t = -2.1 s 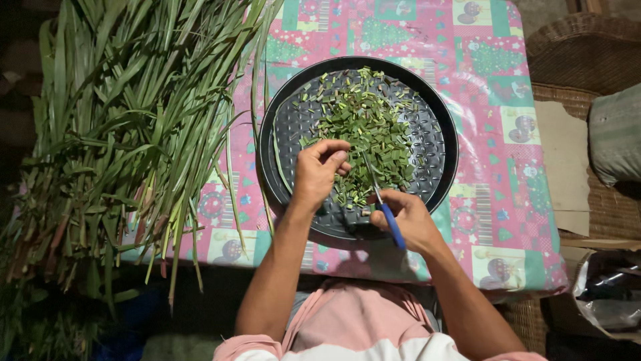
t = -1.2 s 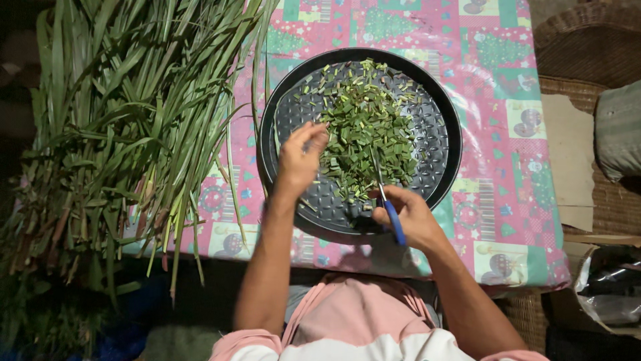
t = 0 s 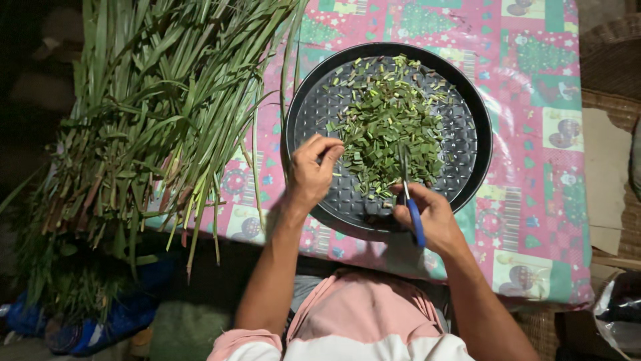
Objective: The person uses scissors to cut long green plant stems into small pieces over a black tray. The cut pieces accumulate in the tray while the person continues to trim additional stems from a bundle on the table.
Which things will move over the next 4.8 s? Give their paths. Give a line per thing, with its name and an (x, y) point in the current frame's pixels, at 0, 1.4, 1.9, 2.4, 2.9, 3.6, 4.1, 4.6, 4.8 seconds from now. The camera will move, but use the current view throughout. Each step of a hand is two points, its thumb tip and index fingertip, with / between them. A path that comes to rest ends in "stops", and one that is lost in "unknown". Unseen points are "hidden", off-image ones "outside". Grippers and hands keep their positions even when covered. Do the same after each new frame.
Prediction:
blue-handled scissors: (409, 197) (404, 195) (408, 189) (405, 194) (408, 195) (409, 184) (408, 186) (413, 188) (414, 183)
thin green leaf strip: (325, 146) (342, 141) (373, 154) (373, 159) (371, 144) (379, 143) (384, 151) (378, 131) (385, 133)
left hand: (340, 148)/(340, 145) (362, 148)/(362, 144) (375, 155)/(379, 151) (376, 160)/(375, 159) (372, 149)/(372, 140) (377, 145)/(376, 144) (381, 153)/(383, 150) (373, 134)/(377, 129) (382, 136)/(383, 134)
right hand: (393, 210)/(392, 193) (392, 209)/(390, 200) (393, 204)/(395, 193) (390, 212)/(392, 192) (394, 212)/(395, 197) (394, 198)/(394, 184) (393, 202)/(396, 181) (399, 204)/(399, 188) (399, 197)/(401, 179)

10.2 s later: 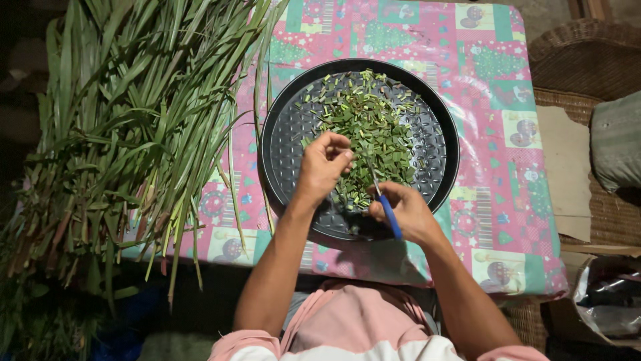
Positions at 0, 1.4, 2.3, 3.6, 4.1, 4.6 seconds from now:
left hand: (350, 152)/(349, 146) (352, 155)/(354, 151) (349, 153)/(352, 156) (353, 160)/(353, 166) (346, 156)/(349, 159) (348, 155)/(350, 160)
right hand: (368, 208)/(368, 193) (369, 207)/(367, 195) (372, 206)/(371, 198) (368, 212)/(366, 200) (368, 218)/(365, 206) (370, 215)/(368, 209)

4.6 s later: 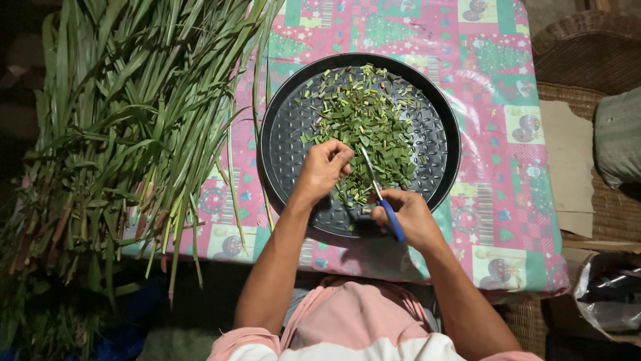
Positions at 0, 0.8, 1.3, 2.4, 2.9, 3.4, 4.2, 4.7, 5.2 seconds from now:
long grass blade with pale stem: (253, 116) (253, 116) (253, 116) (248, 130) (294, 126) (324, 121) (313, 113) (314, 112) (292, 157)
long curved grass blade: (267, 71) (267, 71) (267, 71) (252, 79) (279, 71) (285, 78) stops
long straight green stalk: hidden hidden hidden (212, 109) (257, 104) (293, 102) stops
left hand: (350, 152)/(352, 156) (345, 161)/(338, 169) (272, 199)/(262, 187) (259, 162)/(250, 146) (303, 148)/(291, 132) (298, 133)/(290, 123) (311, 153)/(314, 150) (338, 146)/(338, 140) (343, 156)/(344, 155)

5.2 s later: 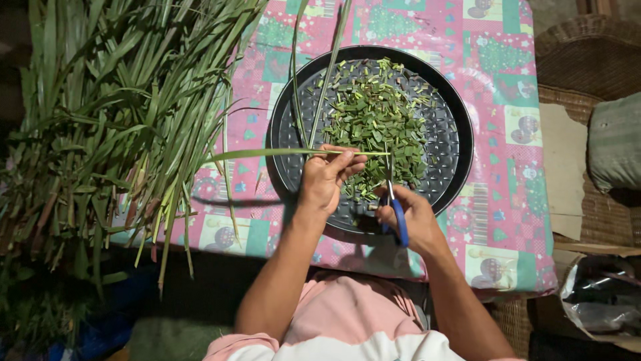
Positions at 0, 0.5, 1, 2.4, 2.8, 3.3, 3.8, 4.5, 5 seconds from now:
long grass blade with pale stem: (295, 151) (298, 153) (304, 156) (303, 158) (305, 158) (307, 154) (305, 154) (304, 155) (310, 160)
left hand: (348, 153)/(349, 152) (339, 148)/(347, 145) (352, 158)/(356, 154) (343, 157)/(343, 151) (344, 155)/(352, 157) (350, 158)/(350, 157) (334, 153)/(333, 149) (333, 152)/(330, 149) (344, 157)/(346, 154)

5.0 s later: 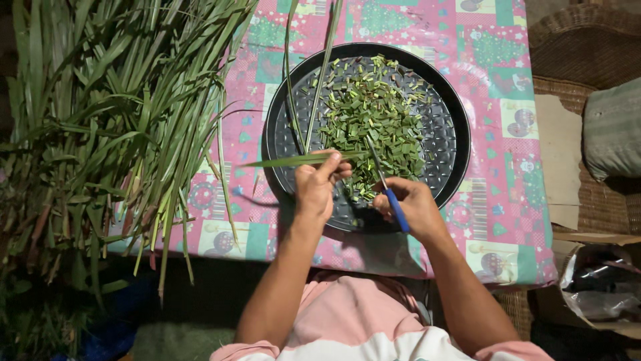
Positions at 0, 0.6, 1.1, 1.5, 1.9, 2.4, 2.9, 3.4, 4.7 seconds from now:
blue-handled scissors: (386, 187) (386, 174) (391, 169) (392, 176) (392, 175) (383, 175) (383, 186) (381, 180) (381, 177)
left hand: (336, 156)/(337, 152) (350, 147)/(352, 144) (347, 144)/(348, 140) (346, 144)/(345, 140) (337, 143)/(340, 138) (346, 150)/(343, 147) (340, 149)/(340, 141) (348, 149)/(343, 146) (349, 149)/(346, 146)
right hand: (374, 200)/(375, 192) (374, 186)/(374, 176) (379, 183)/(381, 172) (380, 192)/(381, 177) (381, 188)/(385, 179) (372, 188)/(372, 178) (371, 200)/(370, 184) (370, 195)/(369, 179) (370, 192)/(372, 185)

